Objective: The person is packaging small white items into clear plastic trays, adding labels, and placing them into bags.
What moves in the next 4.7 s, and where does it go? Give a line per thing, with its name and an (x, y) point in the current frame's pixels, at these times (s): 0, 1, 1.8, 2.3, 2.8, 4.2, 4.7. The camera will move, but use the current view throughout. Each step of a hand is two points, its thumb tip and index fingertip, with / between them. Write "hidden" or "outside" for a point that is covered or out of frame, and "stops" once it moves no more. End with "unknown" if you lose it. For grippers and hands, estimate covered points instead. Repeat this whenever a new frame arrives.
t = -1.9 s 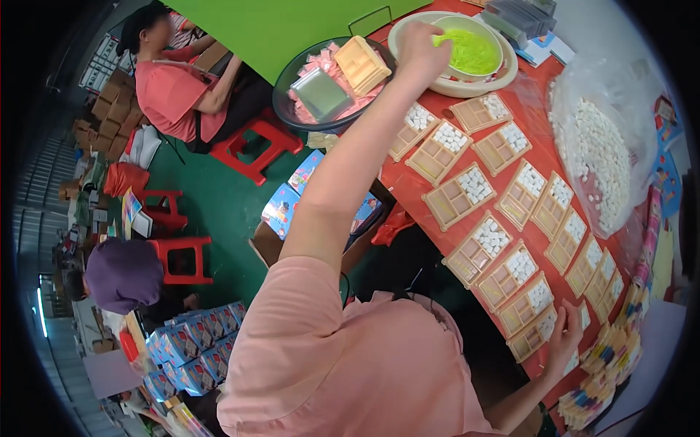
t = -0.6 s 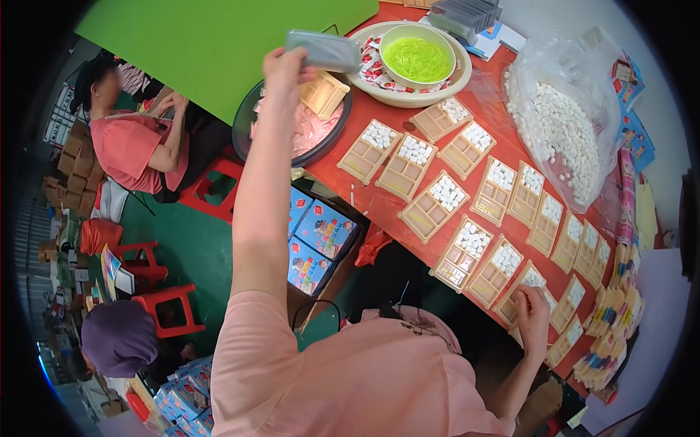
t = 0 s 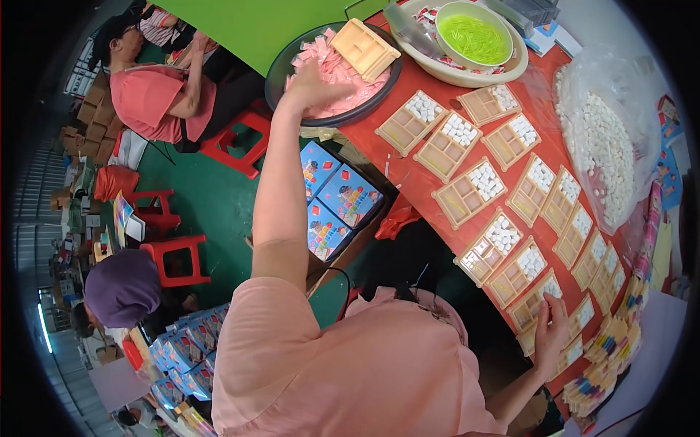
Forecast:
handful of pink packets: (317, 92) (416, 108) (381, 117) (441, 177) (446, 182) (469, 260) (489, 270)
left hand: (344, 87)/(319, 58) (420, 113)/(417, 102) (389, 109)/(386, 100) (449, 167)/(449, 164) (454, 174)/(454, 167) (472, 262)/(473, 255) (500, 275)/(501, 267)
right hand: (548, 302)/(548, 296) (486, 161)/(486, 139) (407, 131)/(409, 125) (458, 170)/(455, 169) (468, 204)/(475, 210) (472, 277)/(477, 275) (521, 295)/(521, 294)

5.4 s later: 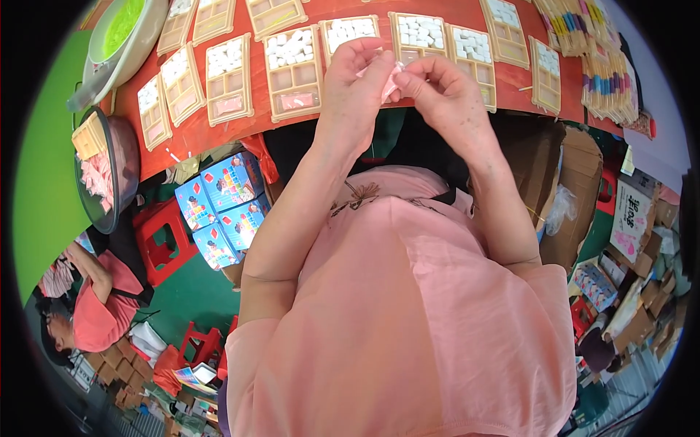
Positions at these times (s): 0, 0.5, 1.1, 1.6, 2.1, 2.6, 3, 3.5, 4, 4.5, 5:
handful of pink packets: (387, 81) (413, 61) (423, 63) (465, 65) (508, 82) (521, 80) hidden hidden hidden hidden hidden
handful of pink packets: hidden hidden hidden hidden hidden hidden hidden hidden hidden (109, 185) (168, 48)
small pink packet: hidden hidden hidden hidden hidden hidden (568, 84) outside hidden hidden hidden
left hand: (388, 52)/(384, 43) (408, 63)/(398, 42) (449, 60)/(448, 44) (479, 40)/(483, 36) (516, 73)/(511, 74) (523, 77)/(523, 73) (534, 111)/(546, 95) (473, 82)/(484, 58) (108, 177)/(103, 169) (111, 181)/(107, 183) (158, 51)/(164, 42)
right hand: (401, 73)/(402, 75) (448, 55)/(444, 55) (486, 70)/(481, 67) (474, 84)/(472, 82) (554, 92)/(554, 86) (535, 84)/(528, 76) (582, 93)/(577, 87) outside outside outside outside/(234, 6)

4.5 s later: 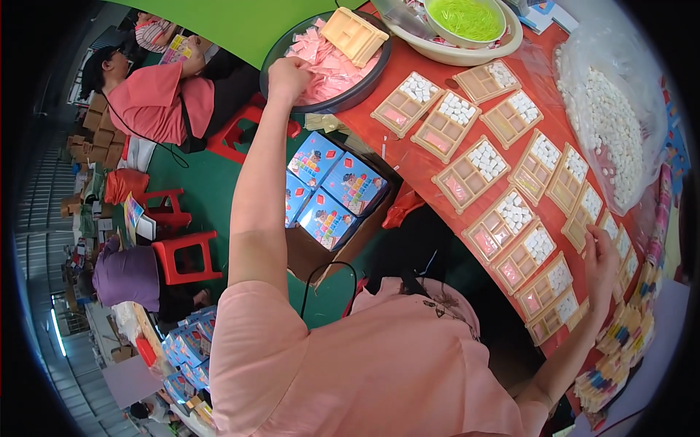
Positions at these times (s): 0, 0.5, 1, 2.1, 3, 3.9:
handful of pink packets: (306, 72) (491, 117) (576, 233) (581, 258) (567, 231) (553, 201)
left hand: (313, 73)/(306, 67) (490, 112)/(491, 106) (580, 236)/(581, 227) (583, 263)/(583, 259) (573, 233)/(572, 230) (558, 201)/(558, 193)
right hand: (591, 234)/(590, 229) (547, 168)/(538, 163) (587, 243)/(583, 240) (597, 255)/(601, 249) (589, 258)/(591, 260) (585, 232)/(588, 235)

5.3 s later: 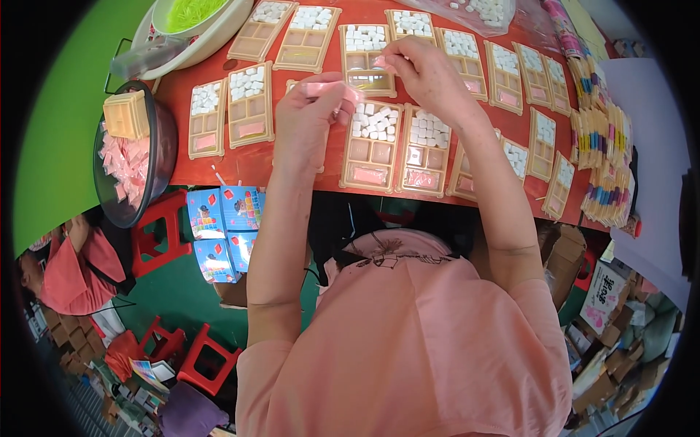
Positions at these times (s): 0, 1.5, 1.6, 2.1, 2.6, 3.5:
handful of pink packets: (334, 93) (258, 93) (244, 102) (224, 79) (247, 56) (231, 80)
small pink packet: (385, 64) hidden hidden (364, 83) stops
small pink packet: hidden (265, 34) (263, 26) (315, 47) (328, 74) hidden
left hand: (350, 87)/(348, 79) (253, 85)/(256, 76) (238, 91)/(242, 81) (218, 74)/(220, 78) (234, 49)/(244, 46) (219, 73)/(225, 74)
right hand: (385, 59)/(391, 56) (274, 23)/(276, 25) (272, 21)/(271, 23) (324, 36)/(312, 43) (328, 57)/(320, 61) (213, 7)/(219, 3)

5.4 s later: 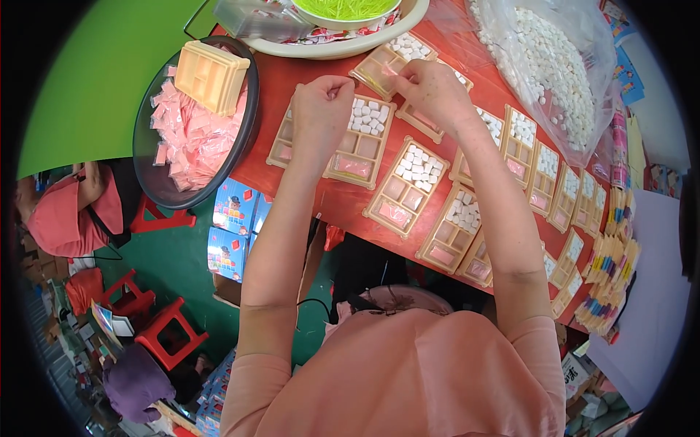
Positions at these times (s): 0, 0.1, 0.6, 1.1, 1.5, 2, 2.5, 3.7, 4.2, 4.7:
handful of pink packets: hidden hidden hidden hidden hidden (373, 92) hidden hidden (386, 97) (388, 100)
beige tray with white pieces: (393, 62) (393, 62) (393, 62) (393, 59) (395, 59) (397, 62) (397, 62) (397, 62) (407, 61) (406, 61)
clear plastic lid: hidden hidden hidden hidden hidden hidden hidden (419, 72) (478, 70) (472, 34)
small pink packet: (389, 70) (374, 88) (374, 73) (365, 70) (366, 76) hidden hidden hidden hidden hidden
left hand: (350, 84)/(349, 84) (356, 87)/(355, 89) (357, 119)/(360, 120) (359, 71)/(352, 73) (361, 70)/(353, 74) (371, 90)/(369, 94) (357, 82)/(385, 90) (347, 81)/(343, 88) (389, 69)/(387, 78) (387, 91)/(385, 78)
right hand: (388, 79)/(403, 86) (380, 85)/(393, 97) (387, 74)/(400, 73) (384, 68)/(385, 57) (383, 75)/(387, 69) (393, 85)/(391, 90) (380, 124)/(376, 103) (434, 43)/(441, 53) (502, 60)/(498, 62) (505, 48)/(510, 42)

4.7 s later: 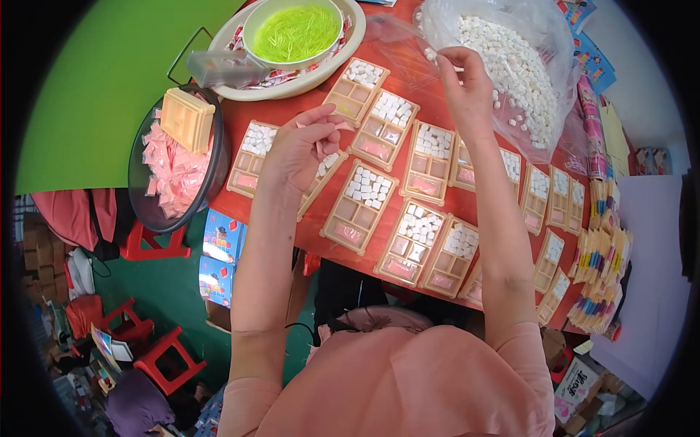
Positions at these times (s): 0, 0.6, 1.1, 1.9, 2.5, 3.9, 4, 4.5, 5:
handful of pink packets: (337, 128) (341, 110) (331, 123) (314, 146) (327, 190) hidden hidden hidden hidden
left hand: (332, 120)/(334, 109) (343, 100)/(333, 97) (337, 105)/(337, 99) (310, 129)/(307, 112) (326, 155)/(334, 152) (237, 37)/(249, 15) (238, 42)/(256, 14) (255, 51)/(273, 28) (238, 10)/(236, 6)
right hand: (442, 59)/(447, 52) (412, 83)/(417, 80) (416, 95)/(417, 88) (353, 131)/(343, 111) (372, 156)/(371, 150) (459, 245)/(457, 239) (468, 249)/(466, 243) (470, 252)/(469, 246) (473, 253)/(470, 248)

